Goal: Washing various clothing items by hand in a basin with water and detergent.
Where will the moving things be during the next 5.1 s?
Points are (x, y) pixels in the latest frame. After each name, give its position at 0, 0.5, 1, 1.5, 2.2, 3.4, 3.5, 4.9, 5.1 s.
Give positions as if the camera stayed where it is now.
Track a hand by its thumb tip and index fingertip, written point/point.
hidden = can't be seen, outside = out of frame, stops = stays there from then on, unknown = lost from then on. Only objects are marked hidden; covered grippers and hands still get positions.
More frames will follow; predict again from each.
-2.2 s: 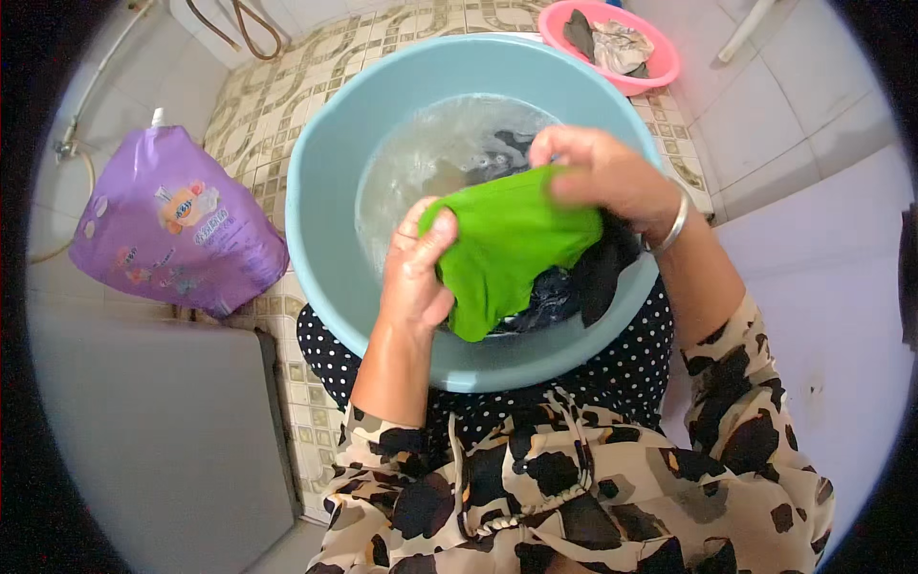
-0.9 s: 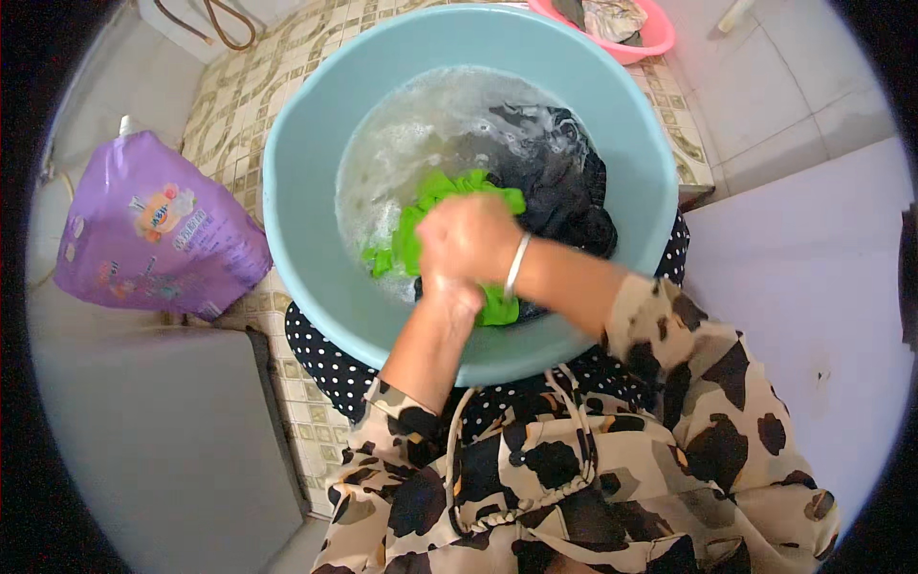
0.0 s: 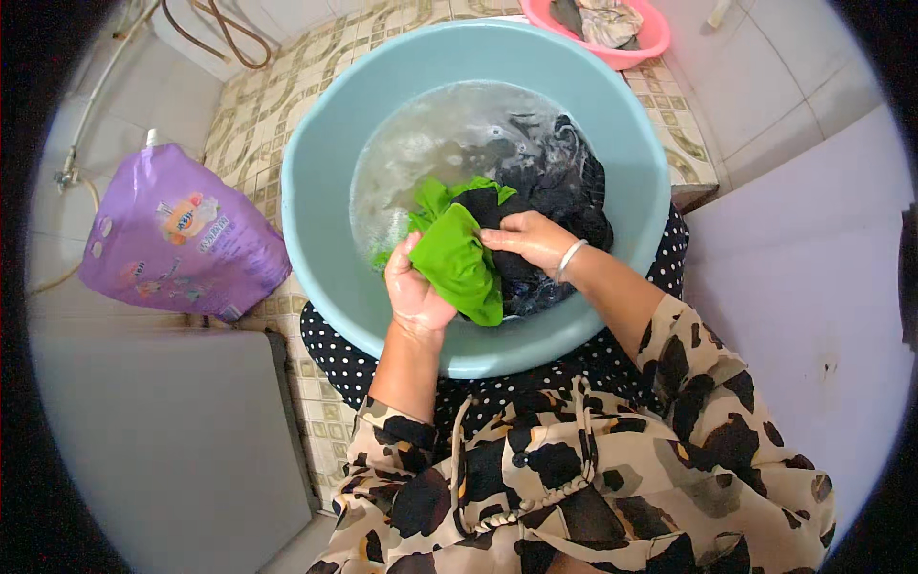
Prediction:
green shirt with black collar: (456, 247) (506, 194) (487, 224) (462, 243) (479, 243) (440, 232) (433, 227) (486, 225) (445, 229)
left hand: (416, 237)/(450, 219) (416, 275)/(442, 198) (419, 216)/(450, 200) (454, 205)/(487, 195) (441, 211)/(484, 199) (422, 217)/(452, 204) (416, 221)/(446, 206) (416, 209)/(452, 196) (409, 215)/(433, 203)
right hand: (480, 240)/(494, 251) (584, 44)/(535, 37) (548, 171)/(527, 154) (447, 191)/(463, 203) (476, 181)/(494, 188) (425, 278)/(438, 273) (432, 269)/(445, 265) (512, 165)/(502, 148) (415, 282)/(412, 271)

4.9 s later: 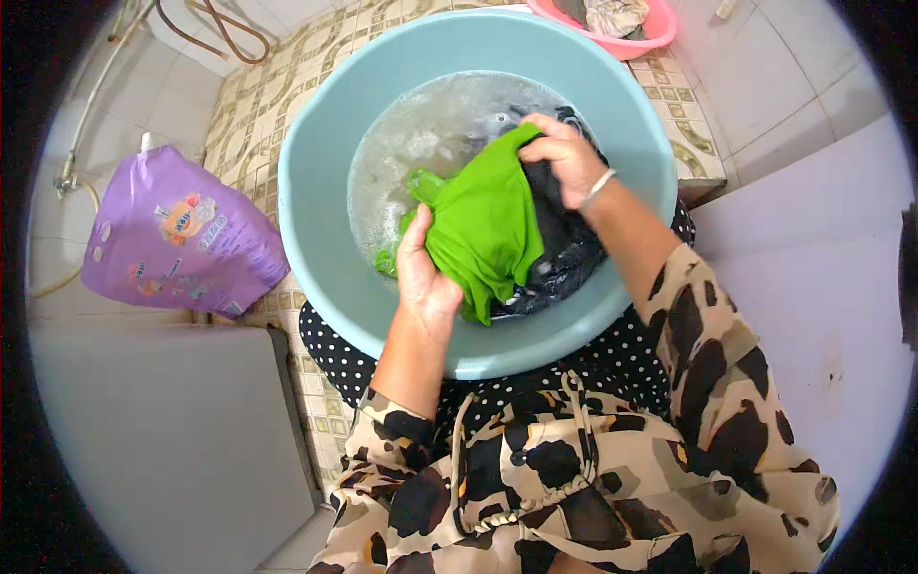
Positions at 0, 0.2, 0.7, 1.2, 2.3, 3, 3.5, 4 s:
green shirt with black collar: (485, 222) (444, 228) (464, 246) (468, 248) (474, 227) (461, 224) (450, 224) (442, 242)
left hand: (414, 207)/(450, 193) (406, 214)/(431, 201) (438, 205)/(471, 203) (411, 196)/(419, 208) (356, 226)/(384, 203) (420, 219)/(447, 203) (420, 200)/(449, 193) (402, 207)/(439, 191)
right hand: (511, 161)/(500, 144) (413, 282)/(411, 271) (462, 213)/(473, 211) (511, 247)/(505, 250) (551, 203)/(547, 183) (469, 158)/(460, 154) (391, 330)/(404, 322) (435, 184)/(454, 186)

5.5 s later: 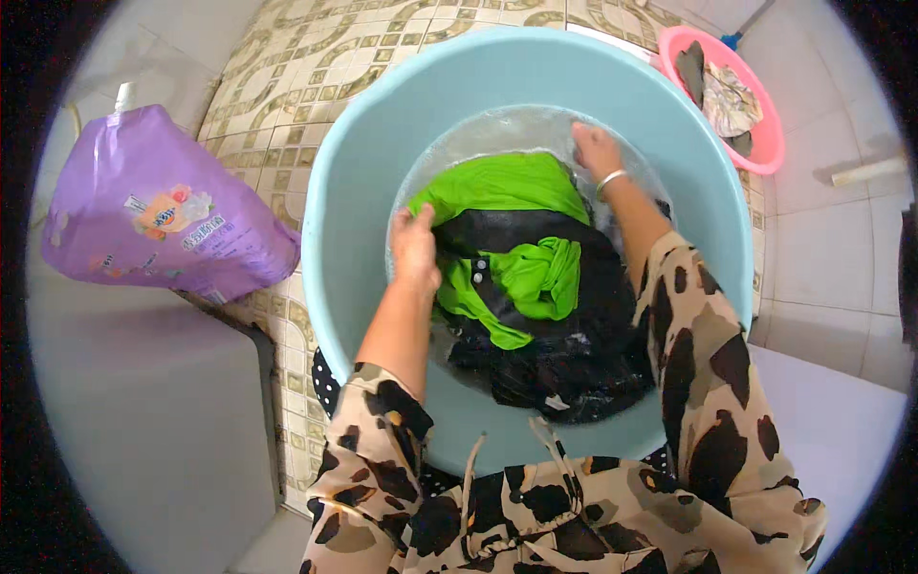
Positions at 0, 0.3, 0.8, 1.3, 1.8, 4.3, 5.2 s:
green shirt with black collar: (505, 241) (498, 260) (474, 259) (501, 233) (503, 254) (551, 320) (546, 349)
left hand: (424, 206)/(422, 203) (439, 240)/(426, 225) (392, 202)/(435, 203) (422, 201)/(429, 201) (440, 216)/(453, 213) (509, 304)/(533, 298) (535, 356)/(572, 344)
right hand: (569, 128)/(572, 140) (513, 196)/(525, 182) (399, 285)/(409, 275) (545, 135)/(555, 141) (508, 189)/(493, 176) (557, 358)/(555, 352) (594, 266)/(599, 253)

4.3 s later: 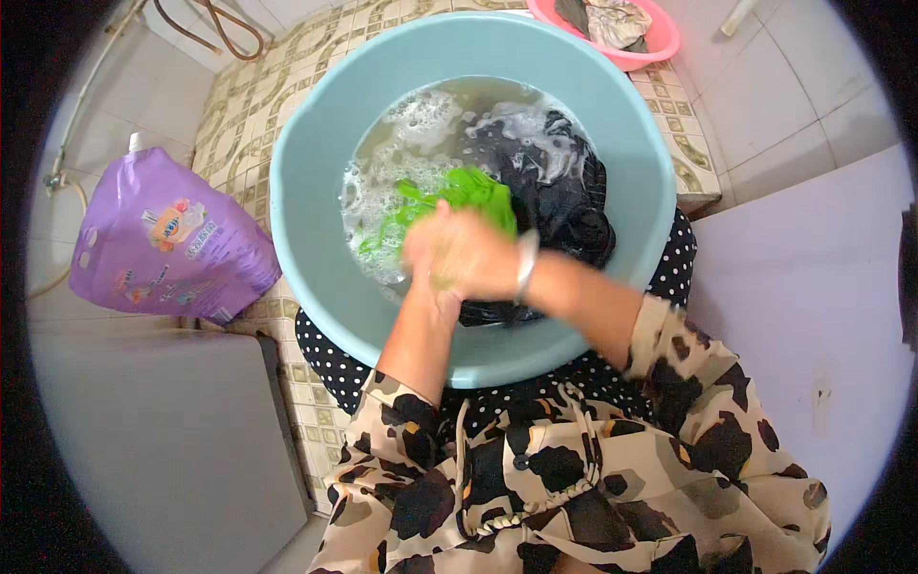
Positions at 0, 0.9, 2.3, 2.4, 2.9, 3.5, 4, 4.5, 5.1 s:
green shirt with black collar: (456, 208) (458, 232) (487, 215) (485, 219) (460, 217) (473, 231) (456, 212) (466, 246) (511, 201)
left hand: (430, 215)/(456, 210) (449, 241)/(482, 223) (464, 251)/(449, 235) (465, 262)/(452, 254) (417, 217)/(439, 192) (434, 188)/(460, 203) (439, 198)/(461, 203) (439, 190)/(452, 208) (458, 246)/(450, 224)
right hand: (444, 216)/(447, 217) (465, 146)/(475, 140) (559, 148)/(548, 126) (547, 188)/(539, 144) (439, 247)/(427, 229) (468, 195)/(482, 200) (410, 283)/(429, 276) (452, 199)/(470, 196) (624, 83)/(613, 107)

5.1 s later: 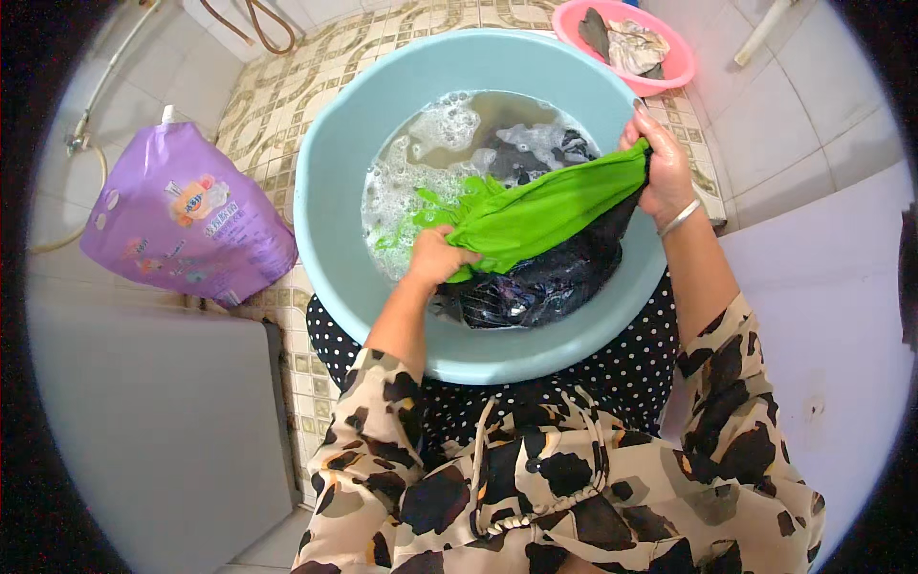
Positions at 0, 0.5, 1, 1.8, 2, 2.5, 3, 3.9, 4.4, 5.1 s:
green shirt with black collar: (528, 215) (509, 199) (470, 227) (516, 219) (516, 217) (492, 229) (467, 226) (515, 227) (507, 206) (529, 230)
left hand: (473, 254)/(467, 233) (432, 219)/(437, 188) (489, 206)/(510, 202) (462, 241)/(456, 229) (458, 249)/(449, 233) (414, 199)/(432, 189) (489, 197)/(512, 194) (484, 217)/(482, 231) (405, 169)/(405, 171) (484, 274)/(487, 262)
right hand: (639, 112)/(628, 134) (575, 166)/(561, 152) (484, 193)/(491, 200) (583, 168)/(572, 169) (595, 158)/(580, 159) (536, 219)/(530, 202) (472, 191)/(486, 199) (595, 175)/(580, 193) (601, 169)/(589, 183) (611, 156)/(594, 163)

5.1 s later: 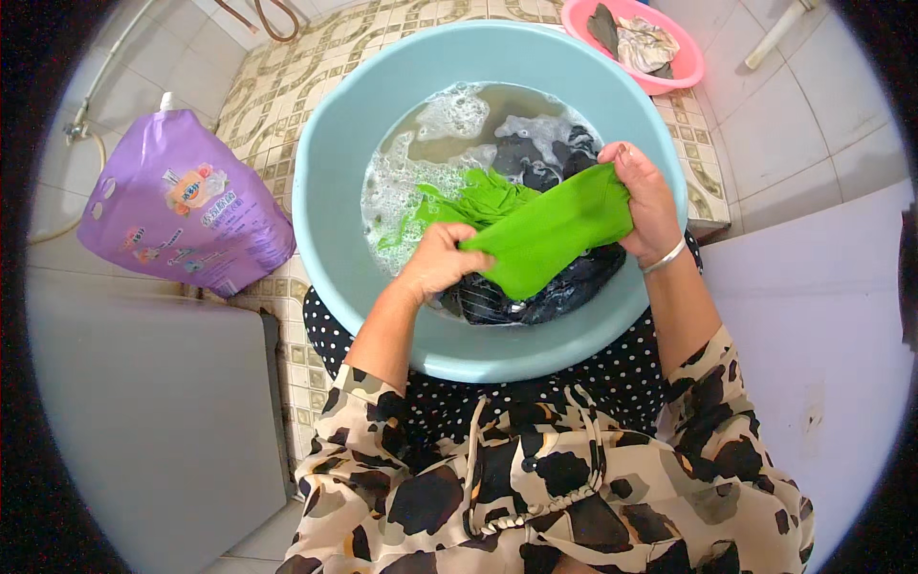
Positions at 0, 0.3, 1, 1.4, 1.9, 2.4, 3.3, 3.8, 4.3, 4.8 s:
green shirt with black collar: (534, 227) (492, 220) (451, 221) (447, 196) (444, 201) (438, 196) (442, 222) (405, 193) (446, 163) (467, 177)
left hand: (486, 269)/(489, 258) (413, 191)/(449, 177) (477, 191)/(498, 184) (386, 149)/(422, 146) (388, 182)/(380, 193) (370, 161)/(394, 157) (403, 185)/(402, 184) (350, 183)/(385, 165) (380, 110)/(399, 103) (413, 174)/(416, 180)
right hand: (620, 154)/(603, 160) (538, 261)/(519, 221) (464, 163)/(473, 172) (458, 139)/(471, 144) (449, 178)/(455, 137) (431, 174)/(410, 157) (443, 192)/(448, 169) (375, 237)/(366, 215) (468, 90)/(471, 104) (524, 155)/(514, 139)

